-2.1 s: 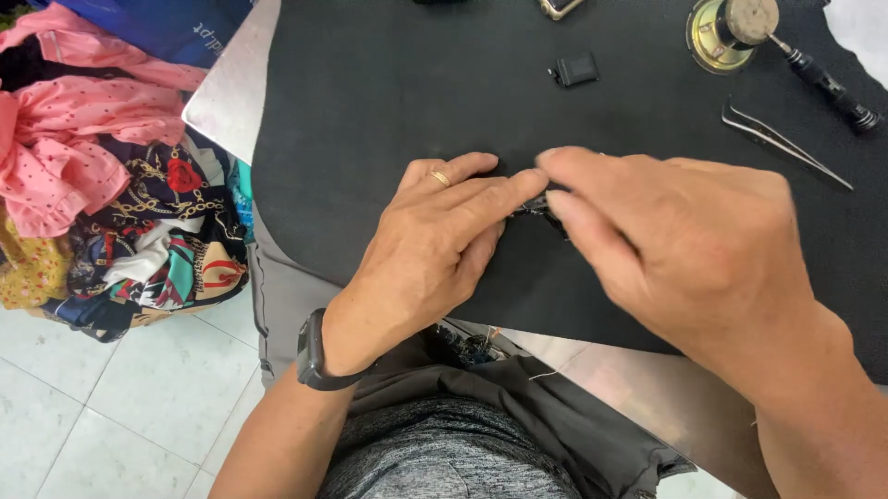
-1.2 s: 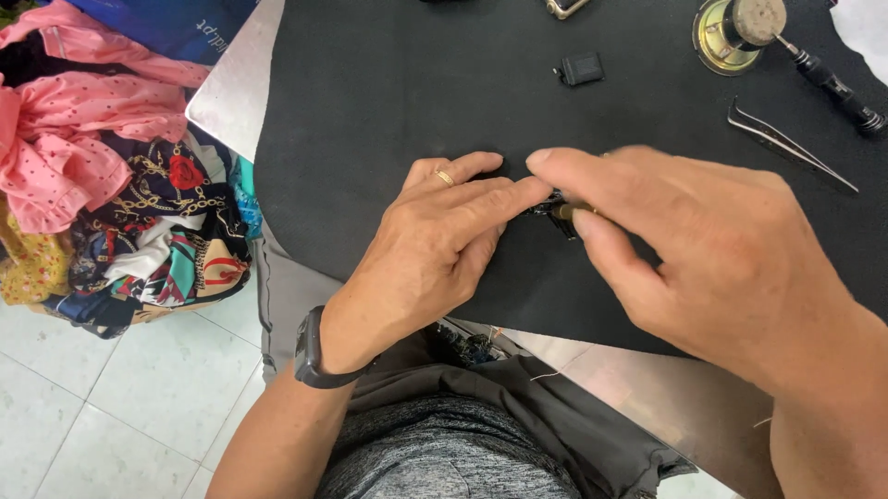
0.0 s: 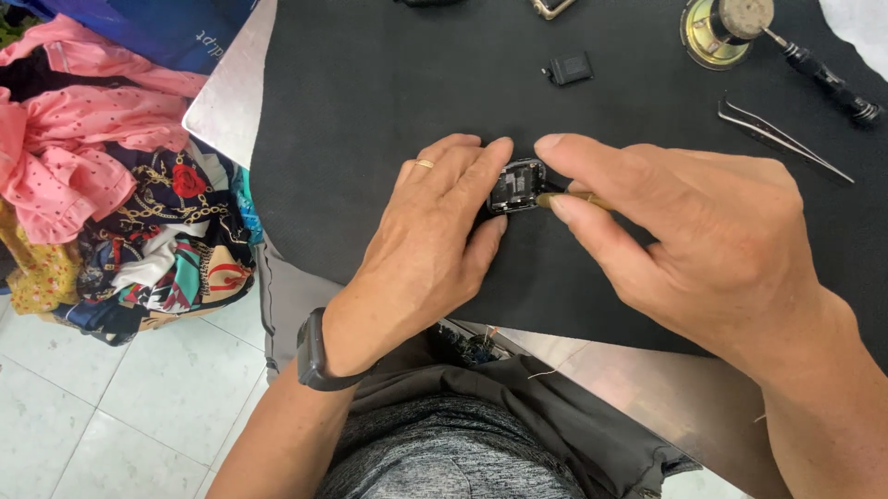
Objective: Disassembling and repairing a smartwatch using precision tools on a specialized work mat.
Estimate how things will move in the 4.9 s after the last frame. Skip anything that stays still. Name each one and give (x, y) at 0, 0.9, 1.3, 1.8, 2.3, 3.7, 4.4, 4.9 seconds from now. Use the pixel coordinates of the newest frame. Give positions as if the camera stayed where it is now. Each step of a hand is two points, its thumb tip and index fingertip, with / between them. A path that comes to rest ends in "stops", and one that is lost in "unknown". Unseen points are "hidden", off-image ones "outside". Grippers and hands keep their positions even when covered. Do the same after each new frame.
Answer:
opened dark smartwatch body: (515, 187) (522, 207) (517, 203) (517, 205) (513, 204) (507, 216) (510, 206) (512, 201)
gold precision screwdriver: (590, 200) (571, 217) (563, 215) (546, 216) (528, 215) (520, 221) (553, 210) (574, 202)
left hand: (496, 215)/(507, 142) (494, 208)/(528, 178) (495, 215)/(522, 165) (496, 207)/(522, 168) (494, 199)/(523, 166) (501, 202)/(510, 191) (494, 200)/(515, 174) (490, 213)/(516, 168)
right hand: (570, 174)/(558, 151) (557, 194)/(543, 178) (550, 191)/(539, 174) (533, 199)/(533, 179) (556, 199)/(505, 164) (556, 212)/(482, 191) (544, 195)/(499, 179) (544, 194)/(527, 155)

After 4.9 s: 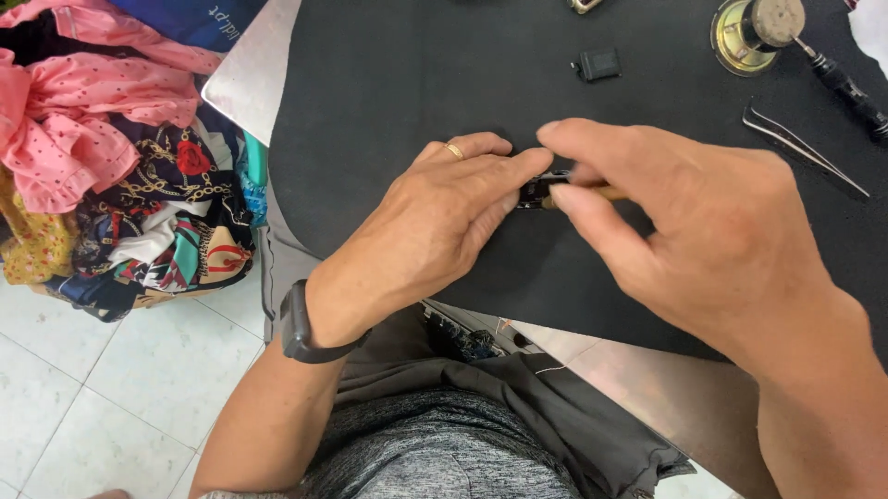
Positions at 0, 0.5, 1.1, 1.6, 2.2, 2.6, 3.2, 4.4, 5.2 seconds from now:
gold precision screwdriver: (604, 193) (547, 202) (579, 193) (617, 182) (611, 186) (607, 187) (543, 202) stops
left hand: (513, 201)/(543, 157) (512, 174)/(521, 187) (511, 174)/(547, 151) (515, 178)/(542, 146) (512, 176)/(542, 148) (513, 175)/(546, 146) (511, 174)/(543, 150) (513, 183)/(548, 164) (510, 181)/(552, 156)
right hand: (572, 183)/(560, 142) (576, 181)/(533, 157) (545, 203)/(524, 142) (588, 164)/(557, 121) (568, 173)/(558, 134) (587, 158)/(543, 134) (570, 171)/(538, 137) (573, 174)/(540, 150) (574, 190)/(536, 147)

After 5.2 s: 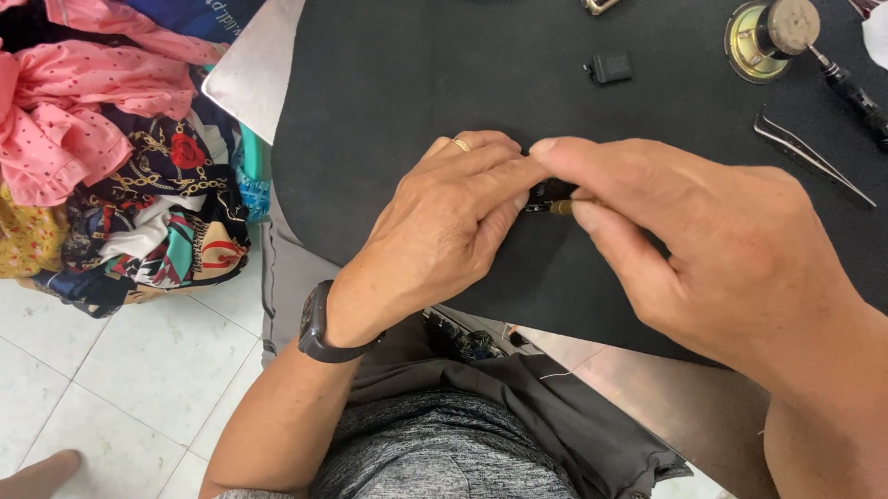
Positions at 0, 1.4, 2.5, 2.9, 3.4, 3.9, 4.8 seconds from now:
opened dark smartwatch body: (542, 195) hidden hidden (555, 187) (580, 159) (671, 227) (674, 240)
gold precision screwdriver: (562, 208) hidden hidden (587, 200) (746, 172) (718, 185) (708, 198)
left hand: (521, 186)/(565, 161) (522, 192)/(560, 157) (525, 193)/(564, 163) (526, 187)/(551, 153) (538, 176)/(546, 145) (623, 236)/(641, 203) (624, 247)/(652, 212)
right hand: (588, 197)/(552, 152) (608, 175)/(553, 151) (595, 198)/(549, 179) (619, 177)/(598, 145) (762, 218)/(755, 203) (712, 237)/(703, 197) (716, 241)/(706, 205)

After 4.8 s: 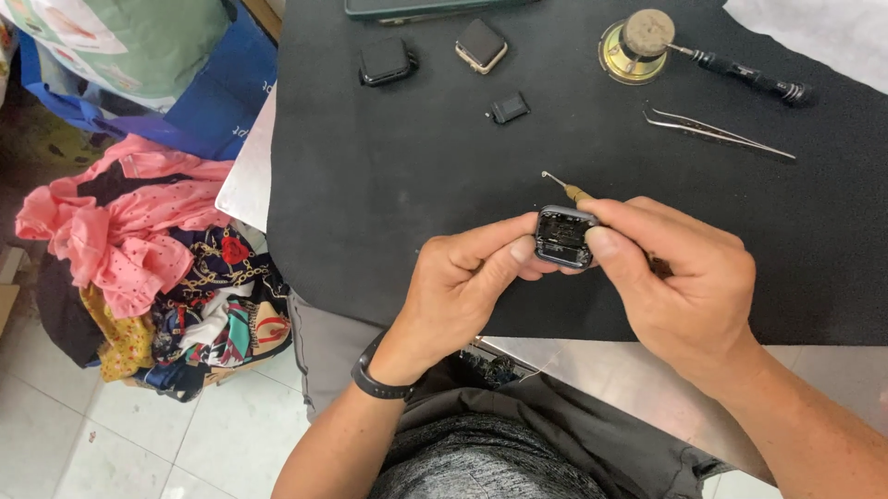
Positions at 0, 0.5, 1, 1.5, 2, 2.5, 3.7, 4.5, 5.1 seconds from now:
opened dark smartwatch body: (565, 237) (567, 239) (566, 238) (567, 240) (566, 241) (565, 242) (475, 236) (479, 226) (480, 226)
gold precision screwdriver: (580, 197) (573, 200) (572, 198) (572, 199) (571, 198) (570, 198) (669, 235) (552, 258) (560, 258)
left hand: (524, 251)/(543, 218) (531, 249)/(561, 217) (530, 250)/(554, 212) (531, 257)/(543, 200) (530, 260)/(543, 202) (532, 260)/(545, 204) (458, 233)/(463, 215) (470, 220)/(467, 197) (472, 222)/(469, 197)
right hand: (597, 230)/(582, 202) (602, 227)/(582, 202) (602, 227)/(580, 203) (599, 227)/(580, 202) (598, 226)/(577, 202) (599, 226)/(577, 205) (701, 233)/(694, 161) (572, 246)/(567, 243) (563, 237)/(564, 232)

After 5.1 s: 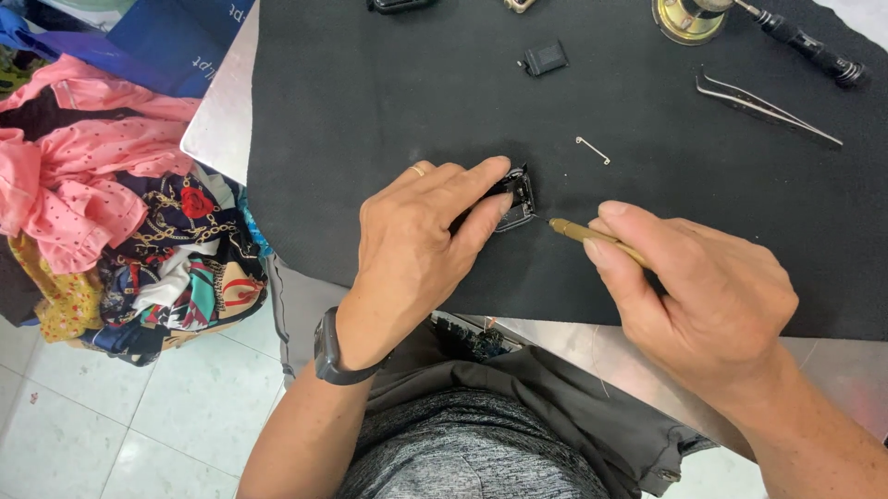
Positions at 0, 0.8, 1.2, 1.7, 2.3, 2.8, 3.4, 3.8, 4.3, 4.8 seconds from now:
gold precision screwdriver: (605, 241) (601, 244) (574, 235) (574, 233) (572, 228) (553, 229) (558, 230) stops
right hand: (610, 217)/(616, 213) (609, 216)/(606, 218) (593, 224)/(595, 218) (608, 219)/(578, 203) (590, 210)/(581, 192) (582, 217)/(562, 207) (574, 221)/(554, 218) (563, 231)/(585, 222) (577, 237)/(544, 227) (609, 233)/(570, 212)

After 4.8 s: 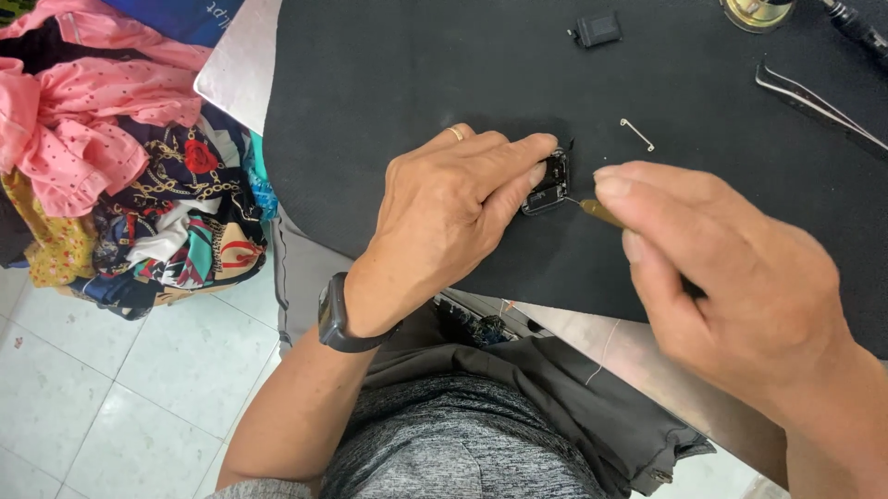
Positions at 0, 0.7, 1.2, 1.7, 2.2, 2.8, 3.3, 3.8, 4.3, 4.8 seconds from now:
opened dark smartwatch body: (548, 182) (548, 181) (547, 183) (547, 183) (539, 186) (538, 158) stops
gold precision screwdriver: (602, 212) (598, 215) (583, 211) (585, 212) (712, 227) (717, 207) (717, 213) (714, 218) (709, 227) (708, 233)
left hand: (536, 164)/(547, 135) (533, 164)/(546, 136) (536, 165)/(549, 137) (538, 166)/(550, 139) (530, 178)/(555, 128) (527, 153)/(523, 123) (526, 155)/(526, 122) (535, 152)/(535, 132) (531, 154)/(528, 131) (525, 151)/(524, 131)
right hand: (652, 220)/(617, 192) (644, 209)/(619, 197) (627, 215)/(608, 211) (609, 225)/(607, 215) (719, 218)/(757, 182) (716, 180)/(763, 144) (721, 192)/(777, 152) (722, 195)/(772, 165) (717, 200)/(760, 173) (717, 207)/(728, 206)

